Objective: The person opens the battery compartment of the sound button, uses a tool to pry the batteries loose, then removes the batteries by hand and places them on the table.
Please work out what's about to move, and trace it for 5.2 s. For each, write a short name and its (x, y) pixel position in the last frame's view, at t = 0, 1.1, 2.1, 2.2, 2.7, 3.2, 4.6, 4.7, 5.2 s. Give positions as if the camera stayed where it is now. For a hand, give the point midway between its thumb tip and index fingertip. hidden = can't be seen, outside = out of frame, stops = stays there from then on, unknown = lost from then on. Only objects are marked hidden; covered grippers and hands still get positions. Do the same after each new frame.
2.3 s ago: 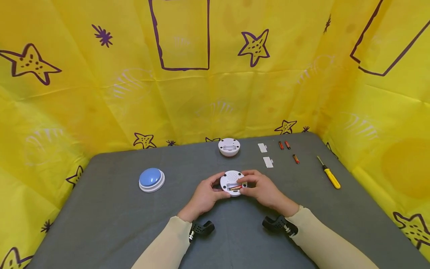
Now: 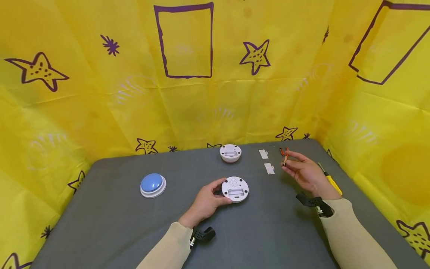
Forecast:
white round sound button: (235, 189) (235, 188) (235, 189) (235, 189) (235, 188) (235, 189) (233, 170) stops
left hand: (227, 190) (228, 190) (228, 191) (228, 191) (227, 190) (228, 190) (225, 172) stops
right hand: (283, 157) (285, 164) (285, 167) (286, 166) (261, 169) (241, 190) (238, 172) stops

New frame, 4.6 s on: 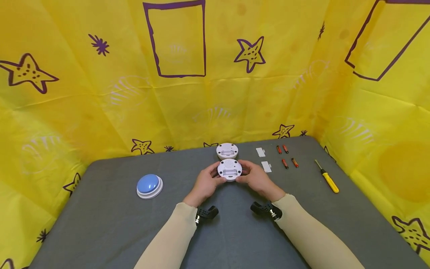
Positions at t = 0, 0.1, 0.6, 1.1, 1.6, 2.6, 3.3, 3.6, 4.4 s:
left hand: (221, 171) (221, 171) (221, 171) (221, 171) (221, 171) (178, 165) (136, 183) (139, 186) (148, 184)
right hand: (235, 171) (235, 171) (235, 171) (235, 171) (235, 171) (222, 150) (160, 176) (153, 182) (155, 183)

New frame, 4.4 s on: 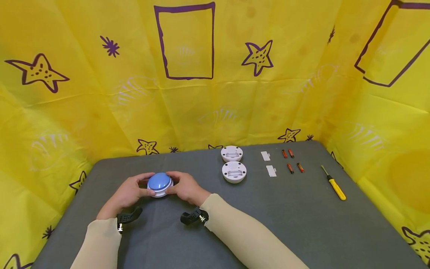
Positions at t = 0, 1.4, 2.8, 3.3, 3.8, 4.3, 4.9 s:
blue and white sound button: (160, 184) (225, 196) (241, 205) stops
left hand: (153, 185) (217, 192) (232, 203) (230, 204) (231, 206) stops
right hand: (160, 184) (224, 197) (243, 197) (242, 204) (241, 206) (242, 212) (241, 216)

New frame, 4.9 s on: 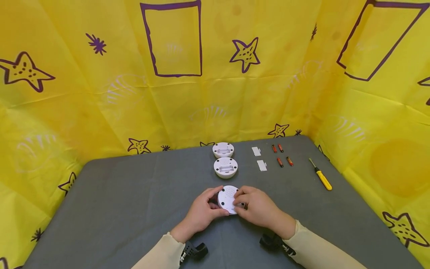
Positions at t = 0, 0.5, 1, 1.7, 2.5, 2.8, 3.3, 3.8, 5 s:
right hand: (232, 209) (233, 213) (235, 214) (237, 216) stops

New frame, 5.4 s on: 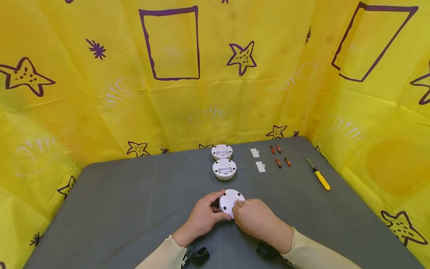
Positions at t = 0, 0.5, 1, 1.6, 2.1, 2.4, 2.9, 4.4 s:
white battery cover: (230, 209) (230, 209) (230, 209) (229, 206) (229, 201) (230, 196) (268, 165) (265, 180)
right hand: (237, 219) (235, 216) (232, 215) (231, 212) (233, 207) (237, 201) (269, 168) (267, 180)

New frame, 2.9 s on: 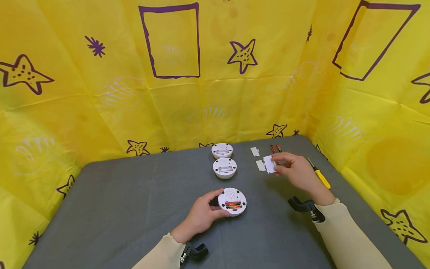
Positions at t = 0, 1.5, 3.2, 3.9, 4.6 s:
white battery cover: (269, 164) (266, 179) stops
yellow-handled screwdriver: (320, 176) (320, 176) (318, 173) (320, 159) (314, 156)
right hand: (270, 167) (267, 179) (322, 181) (328, 157) (326, 149)

